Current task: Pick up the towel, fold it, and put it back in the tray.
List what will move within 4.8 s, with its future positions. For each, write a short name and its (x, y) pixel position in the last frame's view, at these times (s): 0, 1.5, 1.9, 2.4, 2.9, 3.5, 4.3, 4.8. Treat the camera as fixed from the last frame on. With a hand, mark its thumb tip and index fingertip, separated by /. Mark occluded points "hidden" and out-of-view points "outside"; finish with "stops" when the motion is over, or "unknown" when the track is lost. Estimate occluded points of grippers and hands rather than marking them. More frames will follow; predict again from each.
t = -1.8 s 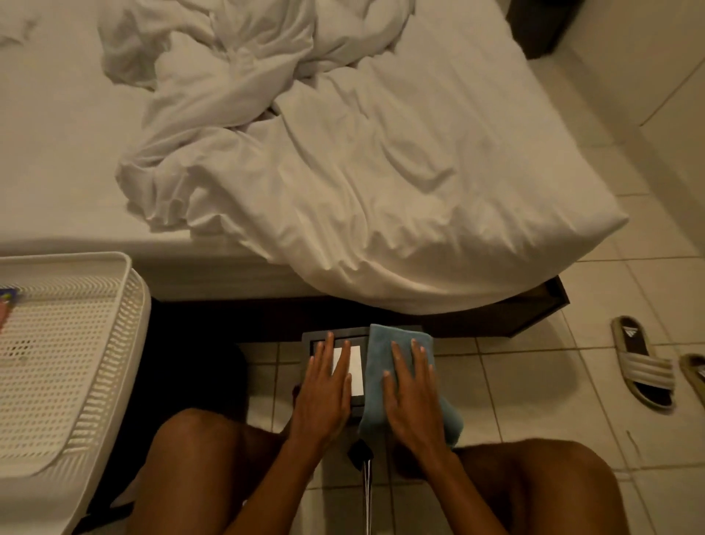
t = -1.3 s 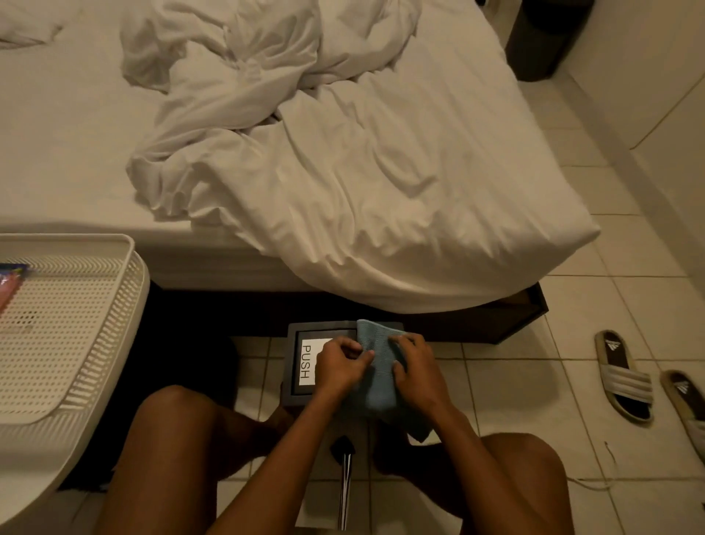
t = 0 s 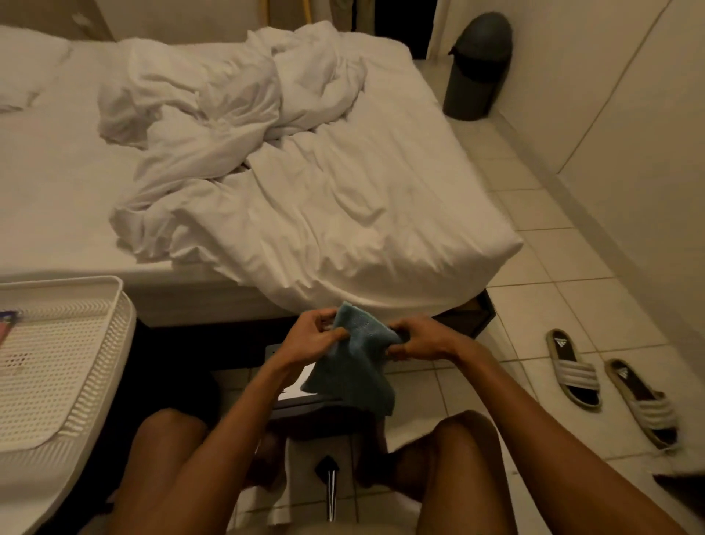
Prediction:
blue microfiber towel: (355, 361) (253, 324) (3, 374) outside (31, 373) (13, 364) (14, 373) (0, 372)
left hand: (347, 333)/(356, 317) (149, 246)/(153, 215) outside outside outside (79, 402)/(54, 396) outside outside
right hand: (387, 353)/(379, 344) (353, 250)/(351, 252) (96, 296)/(98, 306) outside (71, 320)/(74, 308) (88, 299)/(80, 299) (82, 334)/(69, 294) (56, 300)/(52, 298)

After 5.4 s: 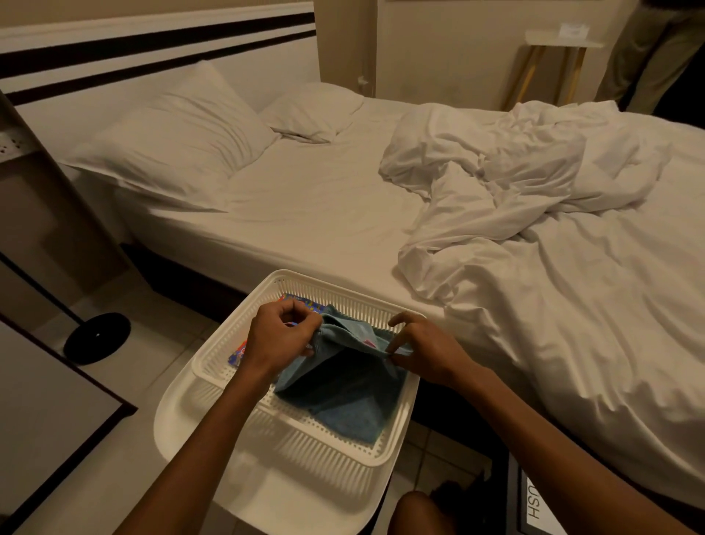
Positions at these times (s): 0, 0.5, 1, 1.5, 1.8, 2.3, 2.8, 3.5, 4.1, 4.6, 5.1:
blue microfiber towel: (344, 375) (339, 374) (342, 373) (337, 371) (342, 365) (341, 362) (349, 363) (346, 330) (343, 232) (331, 300) (312, 305)
left hand: (316, 318)/(317, 324) (316, 311)/(319, 317) (313, 305)/(316, 313) (304, 304)/(307, 312) (287, 299)/(288, 303) (282, 293)/(302, 299) (295, 309)/(289, 314) (270, 239)/(257, 232) (218, 102)/(201, 93) (221, 142)/(209, 122) (175, 139)/(182, 101)
right hand: (389, 359)/(384, 351) (365, 361)/(359, 358) (349, 359)/(348, 356) (358, 326)/(357, 340) (379, 312)/(370, 306) (392, 297)/(377, 282) (395, 296)/(390, 296) (404, 239)/(395, 235) (447, 94)/(434, 92) (453, 150)/(437, 146) (424, 189)/(408, 182)

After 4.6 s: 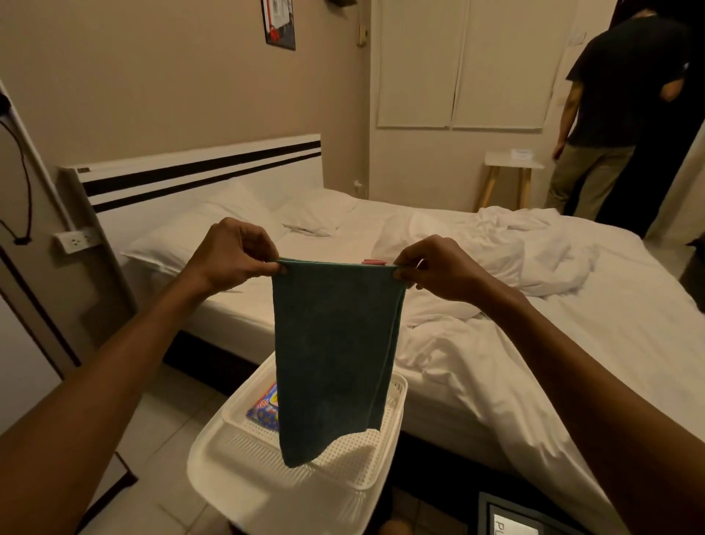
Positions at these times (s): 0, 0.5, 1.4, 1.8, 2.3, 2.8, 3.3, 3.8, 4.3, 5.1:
blue microfiber towel: (334, 353) (324, 354) (356, 393) (346, 412) (348, 383) (327, 370) (326, 378) (351, 375) (363, 367) (342, 416)
left hand: (281, 268)/(276, 259) (261, 268)/(264, 250) (306, 352)/(308, 348) (288, 432)/(292, 426) (298, 339)/(294, 332) (271, 278)/(272, 265) (271, 282)/(273, 269) (322, 293)/(323, 286) (325, 303)/(325, 296) (319, 379)/(316, 375)
right hand: (399, 272)/(392, 268) (380, 294)/(374, 290) (389, 363)/(384, 359) (368, 438)/(363, 437) (380, 363)/(376, 359) (382, 311)/(377, 306) (386, 307)/(380, 302) (405, 313)/(404, 310) (402, 321)/(402, 317) (372, 402)/(376, 398)

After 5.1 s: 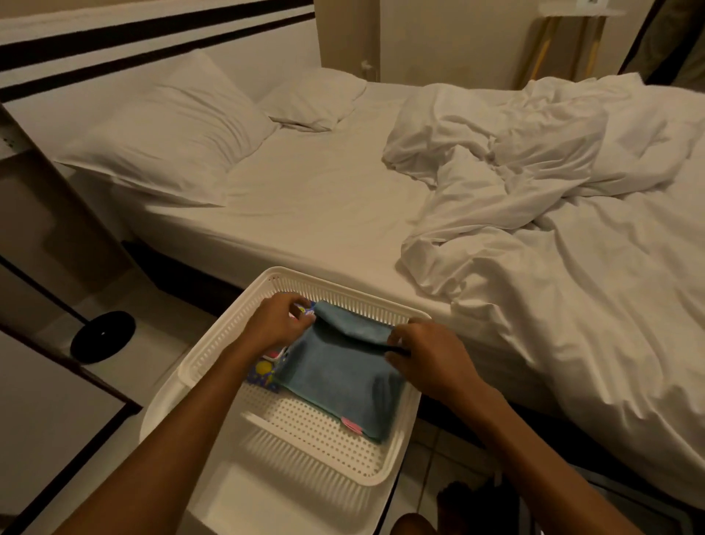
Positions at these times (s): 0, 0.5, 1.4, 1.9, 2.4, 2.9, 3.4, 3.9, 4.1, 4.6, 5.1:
blue microfiber towel: (345, 367) (346, 369) (335, 310) (305, 258) (335, 231) (285, 202) (313, 274) (275, 117) (305, 156) outside outside
left hand: (313, 317)/(310, 311) (340, 312)/(312, 320) (298, 245)/(290, 258) (250, 57)/(264, 102) (215, 82)/(218, 63) outside outside unknown
right hand: (385, 353)/(391, 345) (417, 338)/(415, 323) (409, 293)/(409, 293) (447, 186)/(440, 186) (450, 141)/(437, 131) (483, 138)/(469, 157) outside outside unknown

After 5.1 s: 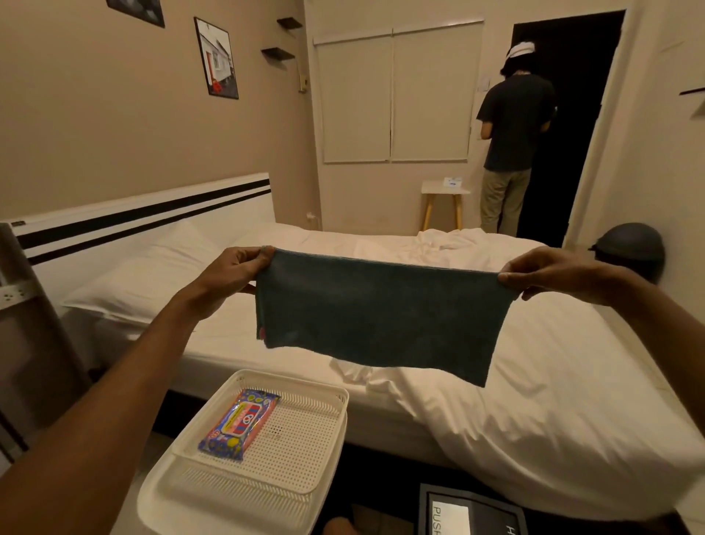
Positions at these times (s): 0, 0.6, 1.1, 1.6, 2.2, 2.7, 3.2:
blue microfiber towel: (381, 313) (411, 343) (474, 367) (479, 367) (470, 352) (412, 334) (298, 367)
left hand: (272, 249)/(285, 254) (323, 268)/(316, 278) (463, 298)/(463, 303) (473, 303)/(471, 299) (417, 317)/(410, 319) (364, 310)/(359, 310) (258, 347)/(255, 338)
right hand: (502, 279)/(495, 289) (507, 286)/(504, 299) (474, 291)/(466, 295) (476, 290)/(469, 294) (489, 275)/(475, 275) (446, 274)/(437, 276) (332, 321)/(329, 322)

